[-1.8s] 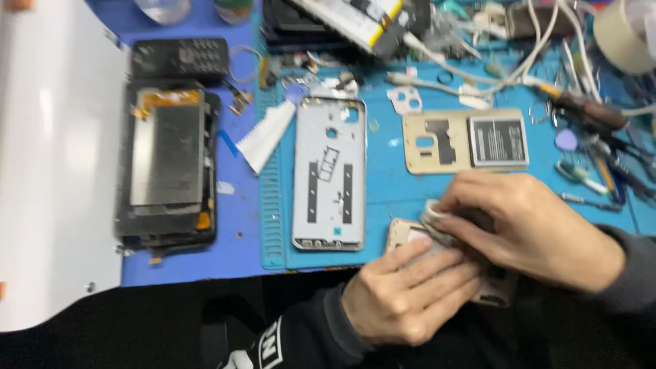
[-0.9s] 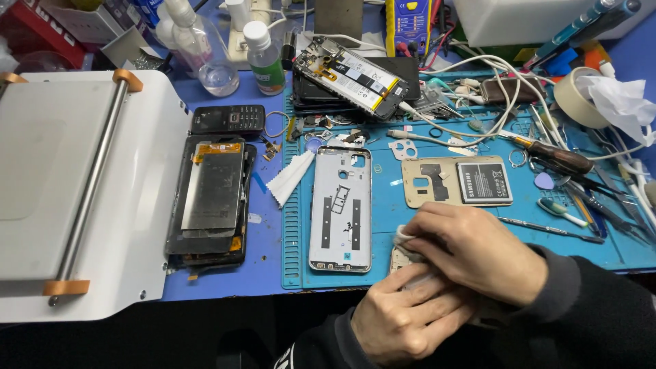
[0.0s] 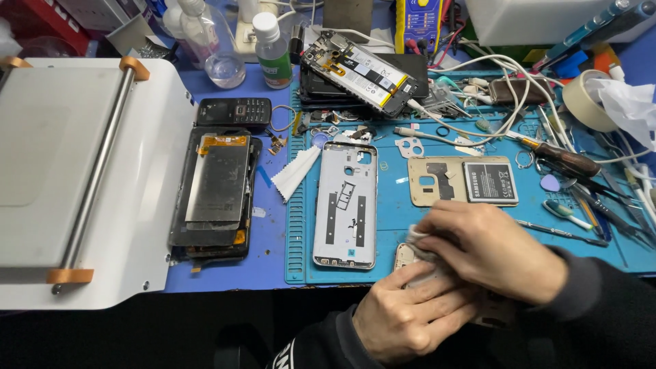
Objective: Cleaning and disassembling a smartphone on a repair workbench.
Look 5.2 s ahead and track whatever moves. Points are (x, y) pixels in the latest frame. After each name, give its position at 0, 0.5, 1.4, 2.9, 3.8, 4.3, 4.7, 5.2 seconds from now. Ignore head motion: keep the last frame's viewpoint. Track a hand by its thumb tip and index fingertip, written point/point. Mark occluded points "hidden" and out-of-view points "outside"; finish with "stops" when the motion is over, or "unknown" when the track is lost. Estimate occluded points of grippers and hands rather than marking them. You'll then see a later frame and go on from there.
gold smartphone body: (455, 286) (451, 287) (453, 294) (450, 309) (448, 307) (448, 305) (455, 311) (455, 308)
dirty off-white rag: (420, 243) (416, 245) (402, 248) (445, 278) (425, 273) (393, 260) stops
left hand: (454, 315)/(475, 303) (456, 316)/(472, 302) (452, 323)/(467, 313) (459, 339)/(474, 323) (454, 337)/(468, 320) (450, 331)/(468, 316) (454, 335)/(476, 316) (452, 336)/(474, 319)
right hand: (427, 246)/(423, 236) (423, 250)/(417, 237) (411, 255)/(415, 248) (445, 278)/(450, 268) (423, 274)/(424, 259) (399, 263)/(394, 252) (402, 275)/(389, 261) (403, 269)/(389, 255)

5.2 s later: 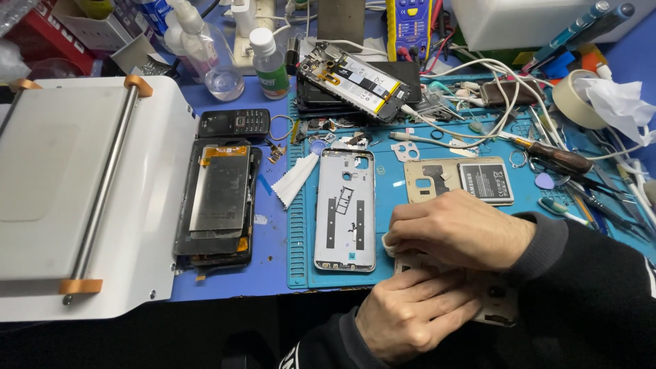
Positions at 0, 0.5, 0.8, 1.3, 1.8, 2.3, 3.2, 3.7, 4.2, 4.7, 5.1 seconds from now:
dirty off-white rag: (391, 245) (408, 243) (429, 247) (446, 258) (471, 266) (441, 262) (525, 292) (473, 286) (469, 292) (483, 294) (482, 293)
right hand: (405, 253)/(391, 240) (425, 254)/(412, 236) (444, 256)/(438, 243) (448, 260)/(446, 246) (475, 274)/(473, 259) (455, 275)/(457, 262) (539, 301)/(529, 282) (509, 308)/(475, 283) (518, 324)/(483, 296) (529, 332)/(492, 303) (519, 322)/(484, 293)

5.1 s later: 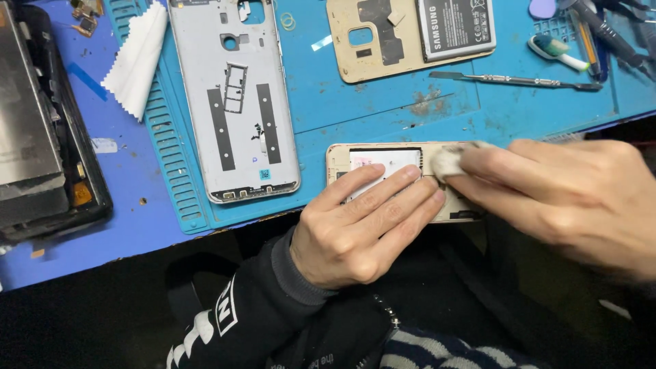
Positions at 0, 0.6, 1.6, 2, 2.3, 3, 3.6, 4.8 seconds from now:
gold smartphone body: (406, 182) (402, 188) (411, 195) (407, 185) (416, 176) (419, 167) (413, 168) (406, 172)
dirty off-white rag: (450, 161) (394, 151) (335, 151) (359, 124) (339, 133) (345, 102) (341, 118) (337, 128)
left hand: (415, 210)/(437, 191) (408, 215)/(434, 197) (413, 221)/(427, 211) (407, 222)/(429, 203) (411, 212)/(423, 204) (409, 207)/(430, 194) (406, 209)/(421, 199) (402, 209)/(417, 197)
right hand: (492, 194)/(453, 161) (451, 185)/(404, 150) (396, 181)/(336, 145) (415, 181)/(361, 127) (401, 180)/(333, 140) (410, 152)/(345, 105) (398, 165)/(342, 131) (402, 171)/(331, 136)

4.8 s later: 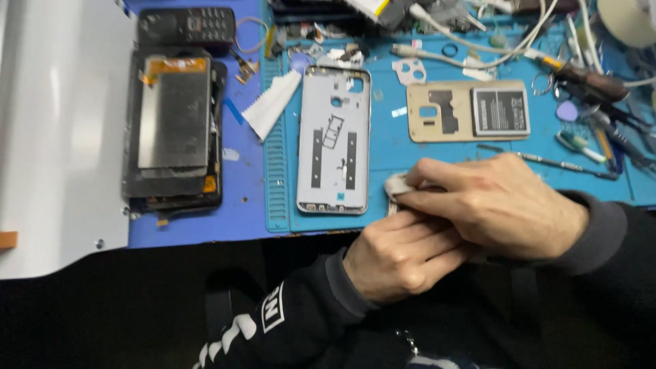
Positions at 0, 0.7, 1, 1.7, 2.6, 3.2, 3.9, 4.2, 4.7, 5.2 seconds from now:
gold smartphone body: (454, 227) (445, 237) (447, 237) (464, 250) stops
dirty off-white rag: (399, 187) (429, 204) (462, 210) (591, 217) (485, 254) (474, 234) (453, 224) (455, 225) (450, 213) (482, 214)
left hand: (448, 257)/(462, 249) (451, 262)/(466, 251) (443, 260)/(469, 248) (483, 276)/(497, 270) (443, 274)/(462, 269) (447, 278)/(460, 264) (447, 282)/(460, 269) stops
right hand: (448, 229)/(395, 191) (481, 239)/(426, 200) (518, 247)/(461, 214) (587, 214)/(584, 210) (523, 284)/(490, 257) (513, 260)/(481, 233) (485, 257)/(461, 232) (488, 253)/(468, 221) (482, 246)/(461, 218) (519, 245)/(493, 218)

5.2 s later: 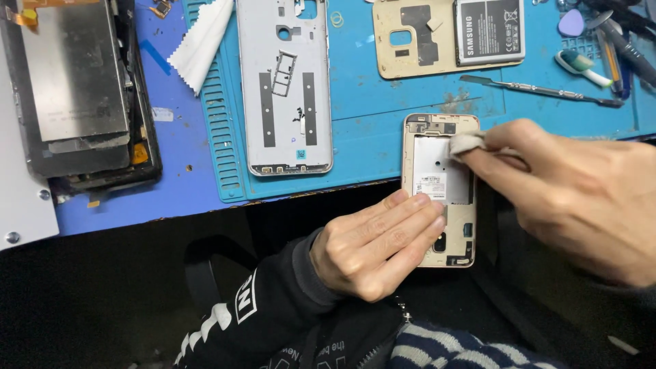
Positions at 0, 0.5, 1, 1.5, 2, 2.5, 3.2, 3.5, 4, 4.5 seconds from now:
gold smartphone body: (440, 191) (441, 192) (444, 197) (443, 184) (445, 195) (444, 199) (434, 199) (428, 190) stops
dirty off-white rag: (467, 145) (408, 127) (442, 124) (443, 114) (443, 119) (433, 123) (426, 135) (423, 139) (424, 145) (477, 145)
left hand: (423, 228)/(436, 214) (424, 233)/(439, 215) (422, 228)/(438, 215) (418, 214)/(436, 200) (421, 225)/(441, 211) (419, 229)/(438, 215) (413, 230)/(430, 216) (412, 223)/(425, 210) stops
right hand: (508, 177)/(480, 149) (441, 155)/(415, 131) (474, 166)/(440, 138) (468, 150)/(459, 124) (479, 153)/(448, 123) (480, 155)/(438, 130) (474, 172)/(425, 145) (474, 191)/(431, 136) (472, 195)/(432, 147) (525, 167)/(493, 150)

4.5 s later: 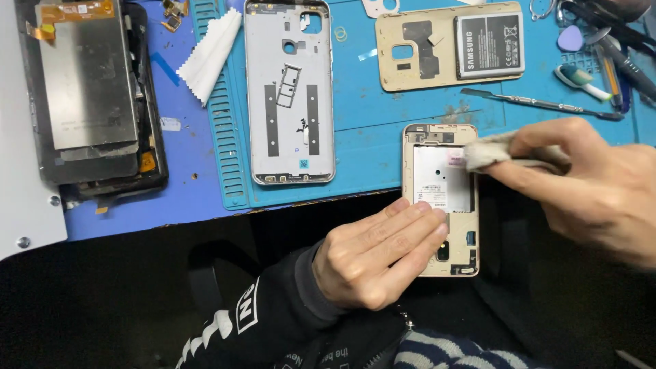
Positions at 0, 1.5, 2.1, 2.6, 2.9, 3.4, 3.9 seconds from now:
gold smartphone body: (441, 200) (442, 204) (468, 211) (470, 163) (473, 182) (471, 162) (449, 150)
dirty off-white rag: (492, 155) (421, 136) (612, 144) (583, 213) (561, 247) (560, 232) hidden
left hand: (428, 235)/(440, 221) (427, 240)/(441, 225) (443, 251)/(433, 211) (457, 204)/(440, 171) (425, 246)/(395, 177) (495, 204)/(520, 176) (482, 179)/(495, 162)
right hand: (543, 178)/(509, 160) (487, 157)/(437, 143) (579, 183)/(603, 129) (576, 151)/(549, 165) (544, 184)/(523, 196) (576, 172)/(543, 168) unknown

